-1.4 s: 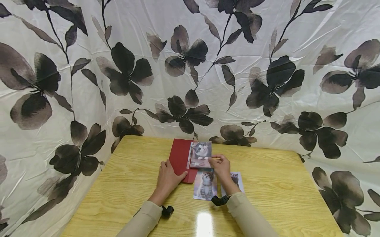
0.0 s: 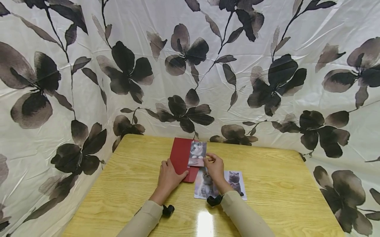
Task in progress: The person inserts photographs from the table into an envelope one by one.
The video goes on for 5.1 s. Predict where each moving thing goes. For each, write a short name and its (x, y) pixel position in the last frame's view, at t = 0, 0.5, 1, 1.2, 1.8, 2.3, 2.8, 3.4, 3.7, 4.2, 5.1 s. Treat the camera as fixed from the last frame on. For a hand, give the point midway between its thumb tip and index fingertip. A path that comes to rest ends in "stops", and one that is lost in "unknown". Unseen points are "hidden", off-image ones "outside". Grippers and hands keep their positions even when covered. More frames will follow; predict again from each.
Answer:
right hand: (199, 155) (197, 155) (193, 155) (192, 155) (189, 154) (188, 154) (187, 153) (186, 155) (188, 154) (194, 155) (210, 159)

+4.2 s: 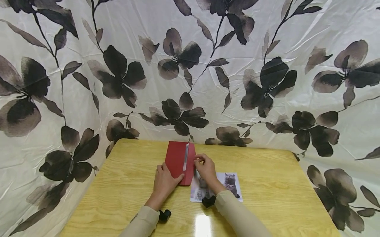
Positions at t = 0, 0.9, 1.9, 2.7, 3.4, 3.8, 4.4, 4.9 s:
right hand: (190, 158) (205, 162) (223, 174) (231, 186) (231, 192) stops

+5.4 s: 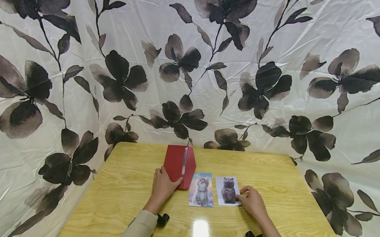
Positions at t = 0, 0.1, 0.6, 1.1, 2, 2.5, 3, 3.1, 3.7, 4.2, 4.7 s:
dark gray cat photo: (229, 191) (228, 191) (228, 181) (224, 171) (211, 163) (202, 161) (197, 161) (196, 161) (192, 161) (190, 160) (188, 160)
right hand: (232, 193) (232, 192) (232, 183) (227, 174) (214, 166) (205, 164) (200, 164) (200, 164) (196, 164) (192, 162) (188, 162)

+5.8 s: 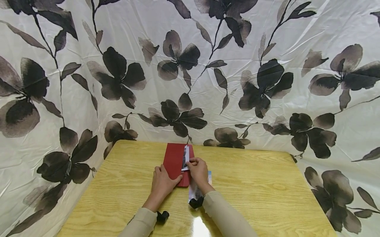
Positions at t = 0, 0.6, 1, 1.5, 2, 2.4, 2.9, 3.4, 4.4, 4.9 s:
tabby kitten photo with pastel background: (195, 190) (195, 190) (195, 190) (195, 190) (195, 190) (195, 190) (195, 190) (195, 190) (201, 187) (201, 185)
right hand: (182, 160) (181, 161) (180, 162) (180, 163) (190, 167) (197, 172) (202, 180) (204, 187) (202, 192) (203, 191)

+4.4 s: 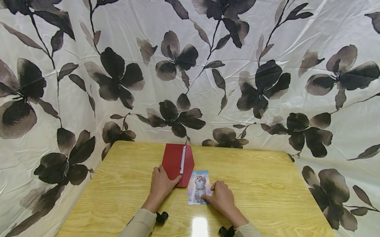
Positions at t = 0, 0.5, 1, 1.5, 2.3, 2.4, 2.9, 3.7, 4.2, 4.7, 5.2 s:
tabby kitten photo with pastel background: (200, 188) (199, 187) (202, 184) (206, 175) (209, 164) (208, 163) (200, 160) (194, 159) (191, 159) (189, 160) (187, 160)
right hand: (200, 192) (201, 192) (204, 183) (208, 175) (212, 166) (211, 164) (203, 160) (198, 160) (195, 160) (191, 161) (187, 161)

